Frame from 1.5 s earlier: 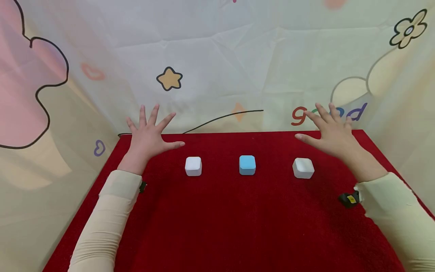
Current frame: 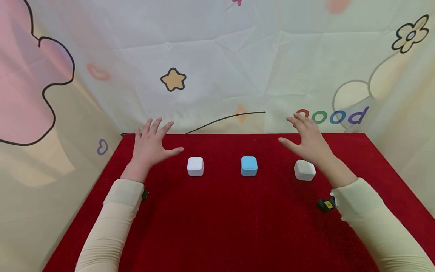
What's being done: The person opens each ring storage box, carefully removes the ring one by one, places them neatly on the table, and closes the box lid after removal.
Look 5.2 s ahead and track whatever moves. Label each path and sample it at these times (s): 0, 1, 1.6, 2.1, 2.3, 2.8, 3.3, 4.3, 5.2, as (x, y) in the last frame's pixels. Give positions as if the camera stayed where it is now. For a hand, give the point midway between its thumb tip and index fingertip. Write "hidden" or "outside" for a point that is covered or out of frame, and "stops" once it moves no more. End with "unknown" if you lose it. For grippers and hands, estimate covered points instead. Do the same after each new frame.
left hand: (181, 135) (178, 146) (181, 152) (184, 154) (186, 156) (190, 159) (192, 160) (195, 162) (195, 163)
right hand: (282, 130) (265, 137) (252, 141) (242, 147) (238, 149) (228, 154) (220, 157) (210, 159) (203, 161)

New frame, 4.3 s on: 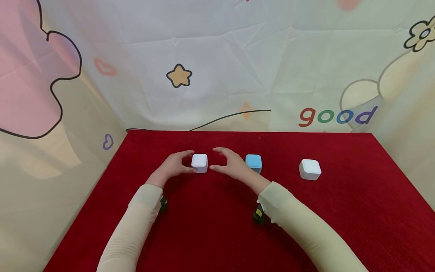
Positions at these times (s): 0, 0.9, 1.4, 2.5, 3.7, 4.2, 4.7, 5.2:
right hand: (215, 157) (207, 158) (205, 158) (206, 159) (205, 158) (205, 157) (205, 155) (205, 153)

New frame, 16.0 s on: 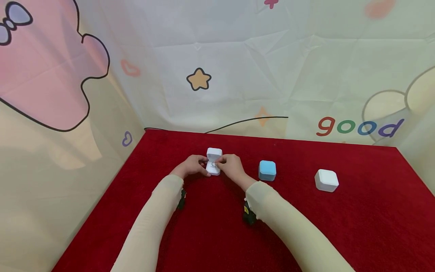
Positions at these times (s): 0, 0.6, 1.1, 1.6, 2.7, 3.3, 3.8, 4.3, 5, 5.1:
silver ring: (214, 165) (214, 164) (214, 164) (213, 165) (207, 172) (204, 177) (204, 182) (202, 185) (201, 191) (201, 191)
right hand: (218, 162) (218, 161) (219, 161) (217, 163) (212, 170) (210, 175) (209, 179) (208, 182) (207, 187) (207, 187)

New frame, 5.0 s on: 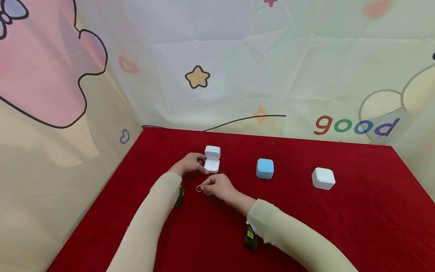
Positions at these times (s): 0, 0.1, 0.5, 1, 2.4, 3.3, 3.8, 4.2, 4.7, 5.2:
right hand: (205, 185) (205, 185) (205, 186) (206, 187) (206, 189) (206, 188) (206, 188) (205, 187) (207, 183) (212, 174)

